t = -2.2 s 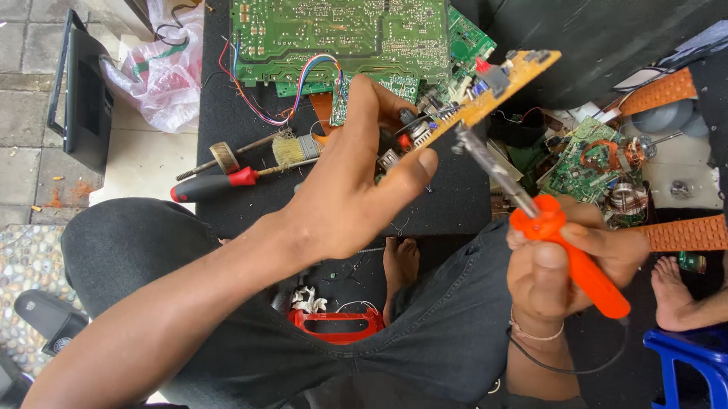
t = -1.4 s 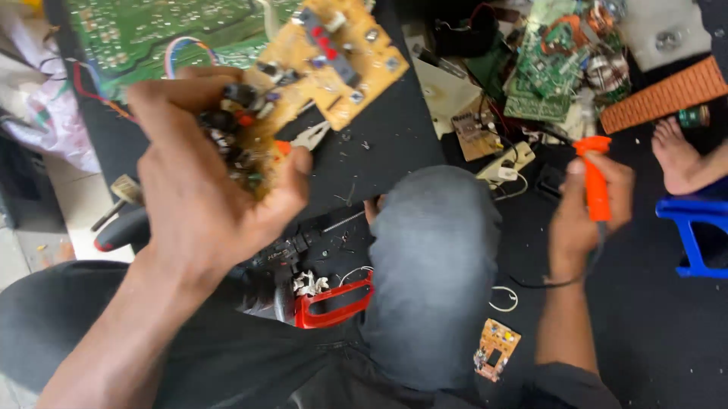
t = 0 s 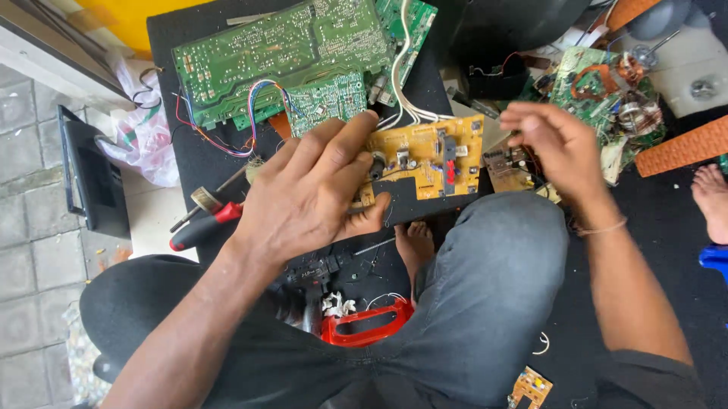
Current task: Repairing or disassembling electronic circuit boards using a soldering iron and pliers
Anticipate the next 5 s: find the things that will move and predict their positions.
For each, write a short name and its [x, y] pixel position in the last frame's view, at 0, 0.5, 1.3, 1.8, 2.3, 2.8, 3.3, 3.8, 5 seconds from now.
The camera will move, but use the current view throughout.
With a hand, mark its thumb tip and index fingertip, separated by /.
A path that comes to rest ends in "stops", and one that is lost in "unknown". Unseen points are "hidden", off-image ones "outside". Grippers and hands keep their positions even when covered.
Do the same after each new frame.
yellow and green circuit board with white wires: [419, 162] [409, 132] [445, 80] [441, 75] [451, 63] [428, 78] [416, 98] [403, 109] [420, 126]
orange-handled pliers: [349, 168] [349, 168] [349, 168] [334, 181] [371, 186] [373, 203] [370, 200] [364, 205] [365, 217]
left hand: [392, 192]/[359, 163] [404, 191]/[349, 100] [347, 193]/[307, 170] [333, 201]/[319, 179] [390, 211]/[381, 207] [395, 201]/[420, 227] [391, 214]/[403, 222] [390, 214]/[390, 224] [403, 217]/[408, 249]
right hand: [522, 124]/[509, 111] [450, 127]/[377, 94] [528, 66]/[434, 48] [510, 52]/[447, 49] [496, 69]/[468, 39] [462, 108]/[450, 64] [454, 128]/[435, 84] [444, 126]/[429, 98] [473, 124]/[480, 102]

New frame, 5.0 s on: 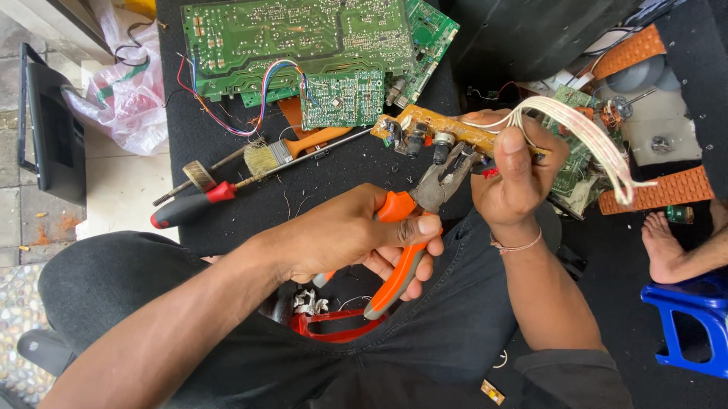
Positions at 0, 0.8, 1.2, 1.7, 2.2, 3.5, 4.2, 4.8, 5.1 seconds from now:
yellow and green circuit board with white wires: [455, 136] [451, 124] [448, 123] [453, 118] [449, 120] [446, 119] [406, 112] [413, 102] [385, 130]
orange-handled pliers: [406, 218] [411, 211] [405, 208] [405, 208] [406, 208] [403, 206] [377, 173] [351, 158] [355, 157]
left hand: [439, 224]/[434, 256] [445, 209]/[438, 242] [441, 207]/[433, 239] [439, 204]/[434, 238] [436, 200]/[437, 235] [429, 194]/[442, 241] [368, 190]/[359, 180] [322, 161]/[325, 163] [331, 157]/[334, 165]
right hand: [509, 143]/[519, 123] [483, 127]/[467, 114] [485, 129]/[457, 107] [484, 118]/[465, 121] [475, 110]/[466, 126] [472, 119]/[455, 110] [453, 131]/[409, 99] [439, 146]/[422, 103] [414, 141]/[394, 104]

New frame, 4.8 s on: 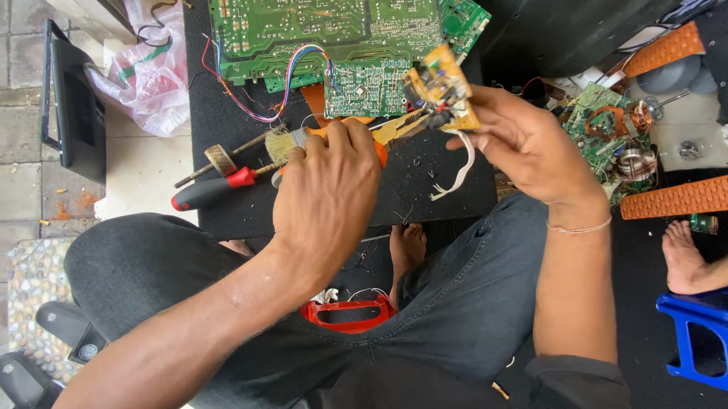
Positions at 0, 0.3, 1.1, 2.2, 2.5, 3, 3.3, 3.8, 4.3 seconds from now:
yellow and green circuit board with white wires: [444, 91] [412, 120] [430, 85] [400, 97] [408, 95] [417, 89] [429, 91] [443, 84] [431, 84]
left hand: [345, 149]/[348, 151] [355, 146]/[356, 154] [384, 166]/[356, 184] [369, 170]/[353, 169] [369, 166]/[355, 160] [377, 159]/[359, 154] [382, 157]/[367, 152] [386, 157]/[374, 145] [392, 165]/[371, 165]
right hand: [467, 139]/[453, 92] [443, 132]/[422, 93] [487, 87]/[462, 74] [445, 117]/[425, 96] [461, 113]/[436, 92] [458, 105]/[428, 88] [481, 99]/[446, 91] [505, 91]/[472, 83] [478, 102]/[450, 85]

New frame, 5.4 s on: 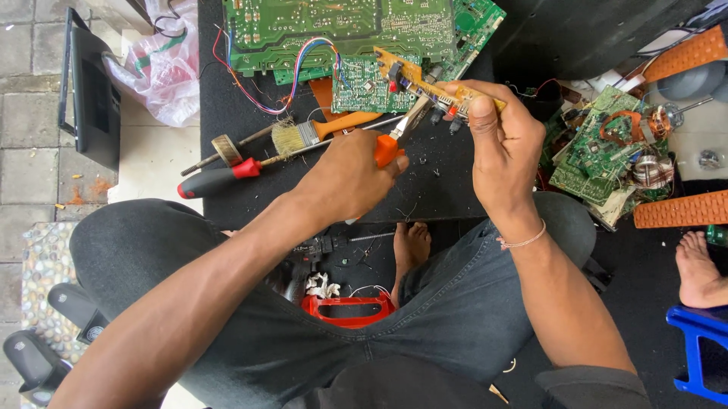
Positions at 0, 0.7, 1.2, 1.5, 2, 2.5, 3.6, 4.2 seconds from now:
yellow and green circuit board with white wires: [436, 89] [448, 78] [463, 63] [478, 57] [505, 85] [486, 92] [417, 98] [356, 96]
orange-handled pliers: [386, 149] [391, 148] [367, 153] [368, 154] [371, 138] hidden hidden hidden
left hand: [398, 164]/[381, 153] [402, 159]/[389, 154] [372, 169]/[351, 166] [366, 169]/[352, 159] [380, 127]/[361, 116] [438, 114]/[428, 63] [394, 106]/[429, 54] [320, 138]/[373, 64]
right hand: [480, 96]/[452, 87] [502, 88]/[466, 87] [514, 86]/[492, 69] [559, 85]/[526, 73] [586, 130]/[549, 104] [559, 147]/[516, 153] [527, 247]/[579, 167] [460, 275]/[459, 269]

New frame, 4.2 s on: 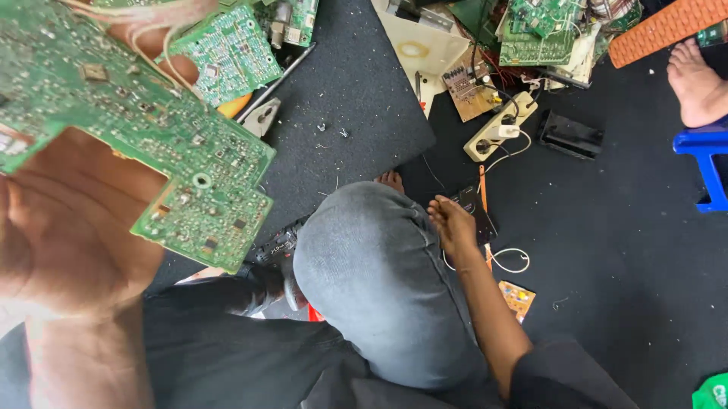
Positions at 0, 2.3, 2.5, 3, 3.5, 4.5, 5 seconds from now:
orange-handled soldering iron: [422, 102] outside [466, 46] [380, 87] [379, 91] [421, 62] [390, 108]
yellow and green circuit board with white wires: [131, 125] outside outside [17, 58] outside [28, 60] [67, 54]
left hand: [109, 204]/[132, 69] outside outside outside outside outside/[82, 91] outside/[69, 76]
right hand: [440, 203]/[437, 197] [561, 132]/[545, 50] [499, 136]/[499, 67] [359, 150]/[380, 85] [346, 156]/[383, 101] [431, 145]/[459, 78] [364, 181]/[404, 130]

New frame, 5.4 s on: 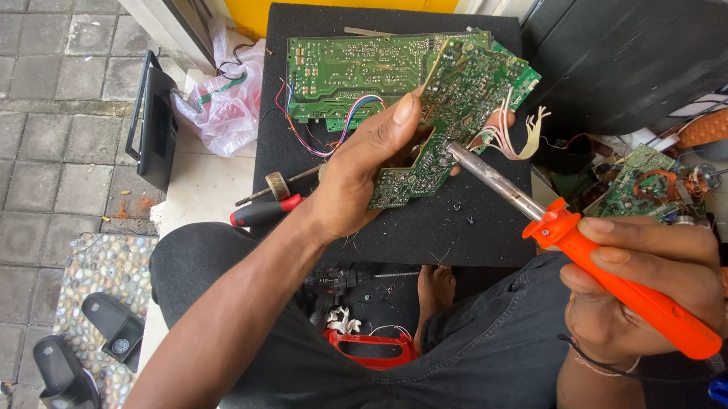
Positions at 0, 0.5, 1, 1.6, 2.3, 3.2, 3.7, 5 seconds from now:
yellow and green circuit board with white wires: [449, 123] [448, 121] [445, 120] [449, 122] [450, 124] [453, 127] [450, 125] [462, 130]
left hand: [412, 104]/[434, 122] [416, 111]/[465, 76] [411, 110]/[458, 78] [416, 112]/[457, 80] [415, 116]/[450, 82] [420, 112]/[468, 89] [416, 112]/[461, 89] [433, 133]/[483, 105]
right hand: [568, 265]/[621, 260] [573, 253]/[616, 235] [565, 257]/[608, 245] [567, 261]/[606, 242] [571, 267]/[615, 257] [574, 272]/[620, 263] [568, 262]/[613, 258] [566, 264]/[602, 242]

